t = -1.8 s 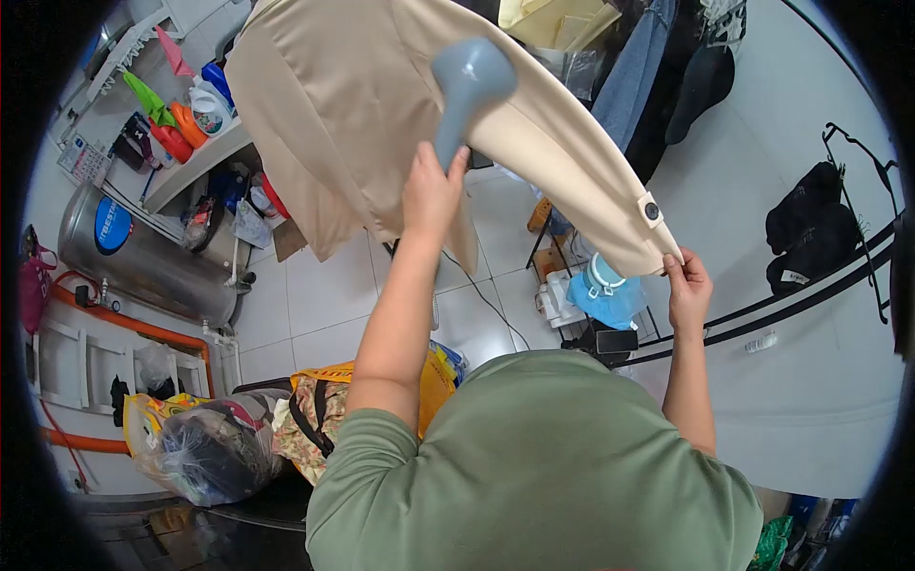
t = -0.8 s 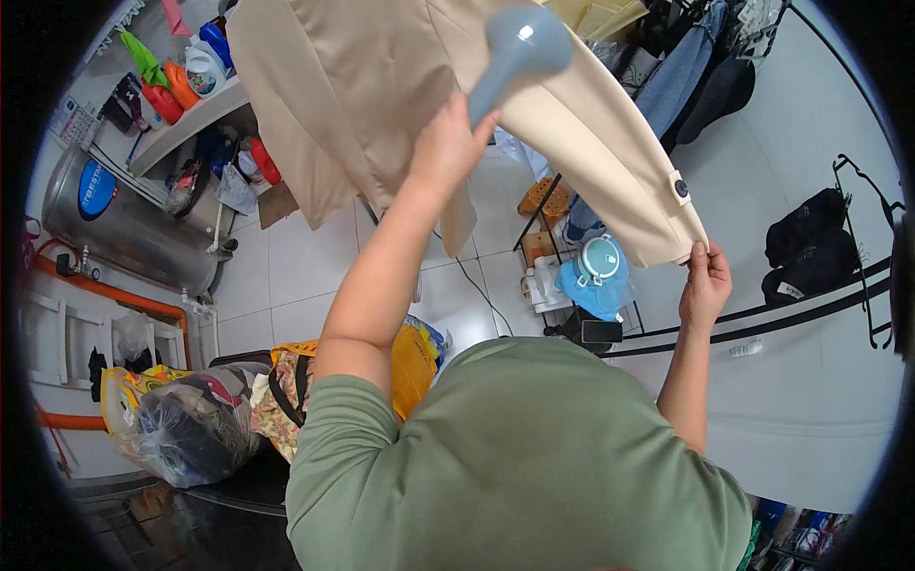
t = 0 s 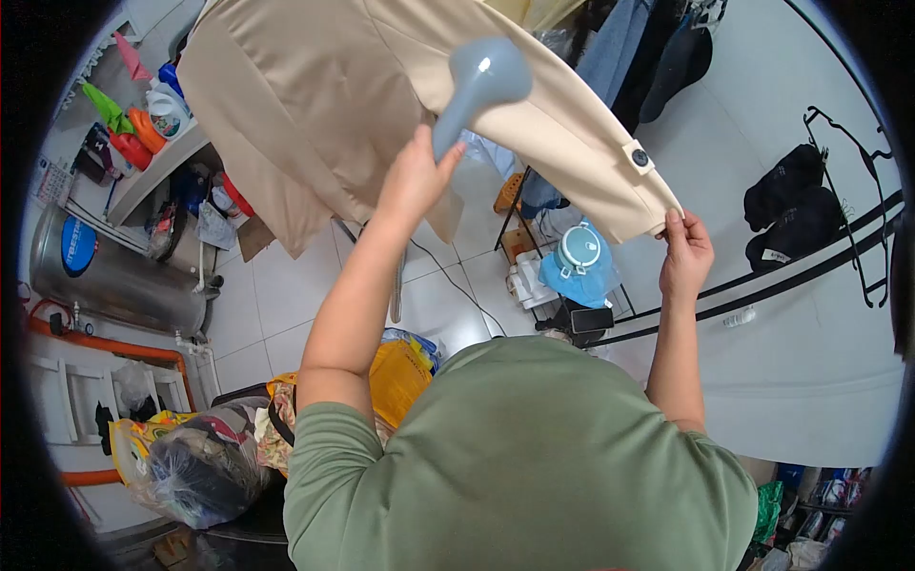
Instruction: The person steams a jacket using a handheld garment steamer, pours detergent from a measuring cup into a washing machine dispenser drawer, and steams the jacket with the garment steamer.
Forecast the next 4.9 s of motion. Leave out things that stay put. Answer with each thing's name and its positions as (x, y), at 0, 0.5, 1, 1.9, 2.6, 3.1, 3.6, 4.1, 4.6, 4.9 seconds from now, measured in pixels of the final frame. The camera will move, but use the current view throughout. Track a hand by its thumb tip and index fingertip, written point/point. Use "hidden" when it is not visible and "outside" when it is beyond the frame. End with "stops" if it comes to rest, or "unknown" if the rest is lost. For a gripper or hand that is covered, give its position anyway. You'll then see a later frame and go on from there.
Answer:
gray-blue garment steamer wand: (479, 86) (559, 146) (513, 135) (460, 87) (525, 201) (513, 202) (522, 203) (526, 204) (504, 191) (486, 182)
beige jacket: (389, 89) (390, 94) (383, 95) (391, 90) (376, 96) (366, 100) (374, 100) (383, 97) stops
left hand: (462, 145)/(431, 146) (531, 204)/(499, 194) (494, 194)/(465, 192) (452, 149)/(419, 156) (497, 260)/(472, 247) (493, 262)/(468, 257) (498, 259)/(469, 254) (502, 265)/(471, 261) (488, 249)/(458, 250) (475, 250)/(445, 253)
right hand: (674, 212)/(670, 207) (679, 201)/(676, 196) (653, 206)/(656, 192) (632, 228)/(656, 193) (589, 236)/(617, 195) (573, 245)/(601, 199) (587, 247)/(616, 206) (601, 240)/(630, 203) (604, 251)/(637, 213) (600, 248)/(624, 207)

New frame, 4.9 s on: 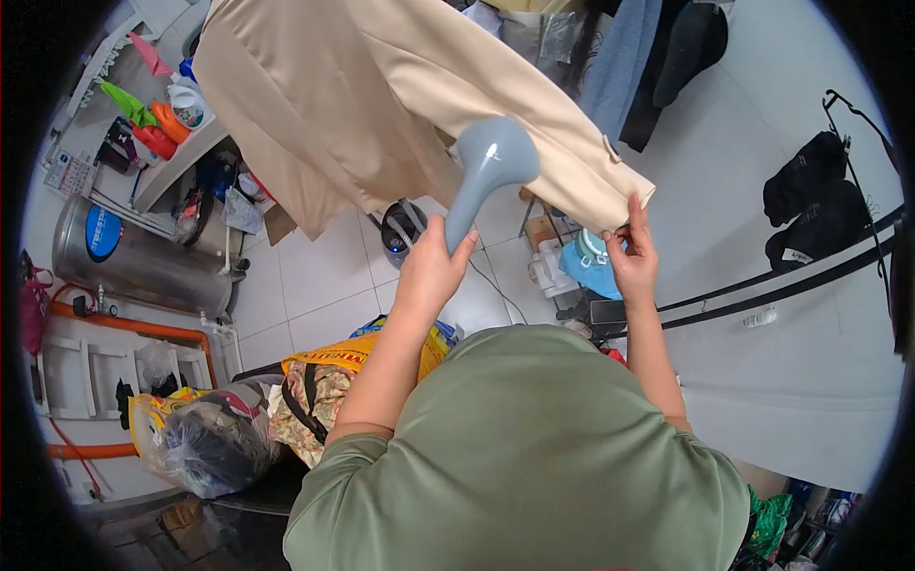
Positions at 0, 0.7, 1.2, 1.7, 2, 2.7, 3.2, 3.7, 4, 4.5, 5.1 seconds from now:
gray-blue garment steamer wand: (488, 167) (467, 134) (472, 128) (466, 130) (501, 151) (510, 138) (531, 141) (441, 83) (523, 139) (444, 93) (531, 147)
beige jacket: (386, 86) (396, 88) (394, 84) (393, 80) (390, 82) (399, 83) (403, 79) (394, 80) stops
left hand: (475, 235)/(446, 237) (458, 192)/(428, 196) (461, 185)/(432, 190) (456, 190)/(427, 197) (476, 215)/(444, 218) (489, 193)/(458, 195) (509, 200)/(476, 197) (441, 141)/(411, 148) (503, 200)/(470, 197) (440, 149)/(412, 159) (507, 206)/(475, 202)
right hand: (608, 236)/(634, 194) (606, 247)/(624, 209) (611, 240)/(636, 200) (616, 229)/(656, 186) (612, 221)/(647, 179) (635, 213)/(633, 199) (642, 204)/(661, 184) (644, 208)/(670, 180) (636, 207)/(663, 175) (632, 218)/(663, 184) (631, 214)/(660, 180)

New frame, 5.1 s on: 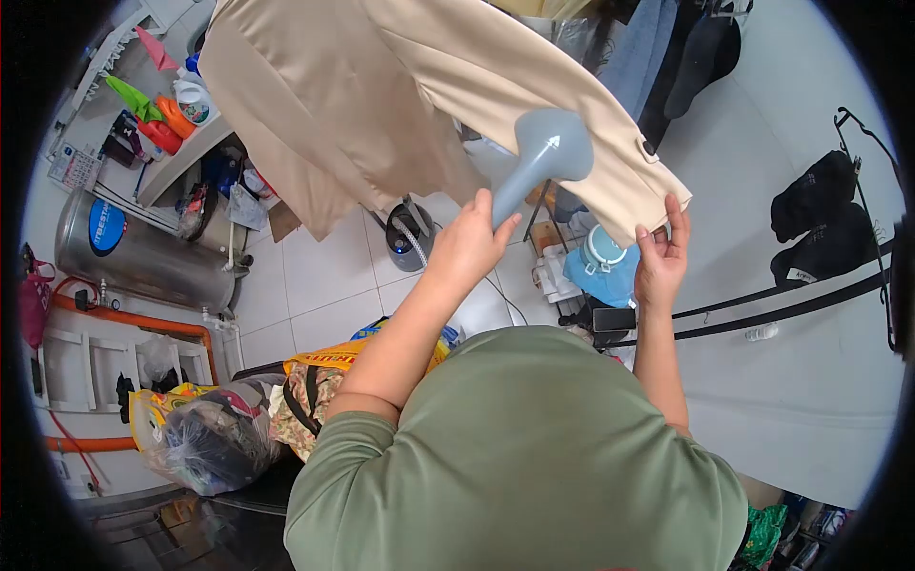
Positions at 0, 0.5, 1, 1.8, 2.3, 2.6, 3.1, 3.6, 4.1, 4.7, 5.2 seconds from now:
gray-blue garment steamer wand: (540, 158) (425, 51) (529, 105) (421, 14) (456, 32) (512, 92) (548, 114) (575, 161) (550, 163) (498, 119) (497, 116)
left hand: (514, 218)/(482, 212) (428, 106)/(396, 118) (504, 162)/(471, 156) (419, 57)/(385, 66) (445, 90)/(412, 94) (494, 149)/(460, 151) (524, 168)/(489, 166) (544, 211)/(514, 204) (521, 222)/(489, 216) (479, 176)/(449, 175) (479, 173)/(450, 169)

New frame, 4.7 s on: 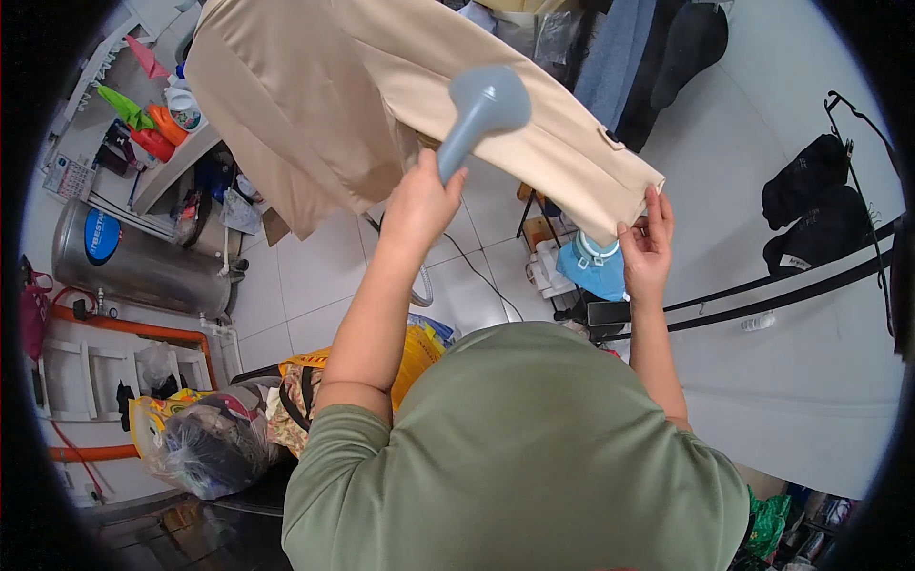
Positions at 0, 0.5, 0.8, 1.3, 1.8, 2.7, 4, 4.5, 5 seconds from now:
gray-blue garment steamer wand: (479, 114) (478, 112) (401, 52) (372, 22) (412, 20) (520, 124) (422, 107) (491, 151) (552, 172)
left hand: (461, 172)/(432, 172) (461, 169)/(433, 166) (398, 109)/(369, 119) (382, 66)/(351, 82) (408, 71)/(375, 82) (501, 182)/(471, 178) (421, 170)/(394, 176) (473, 214)/(446, 211) (523, 232)/(492, 226)
right hand: (621, 227)/(648, 188) (625, 224)/(653, 186) (628, 226)/(656, 187) (636, 228)/(665, 191) (638, 224)/(667, 186) (636, 216)/(666, 176) (646, 211)/(674, 175) (643, 209)/(674, 172) (628, 225)/(658, 181)

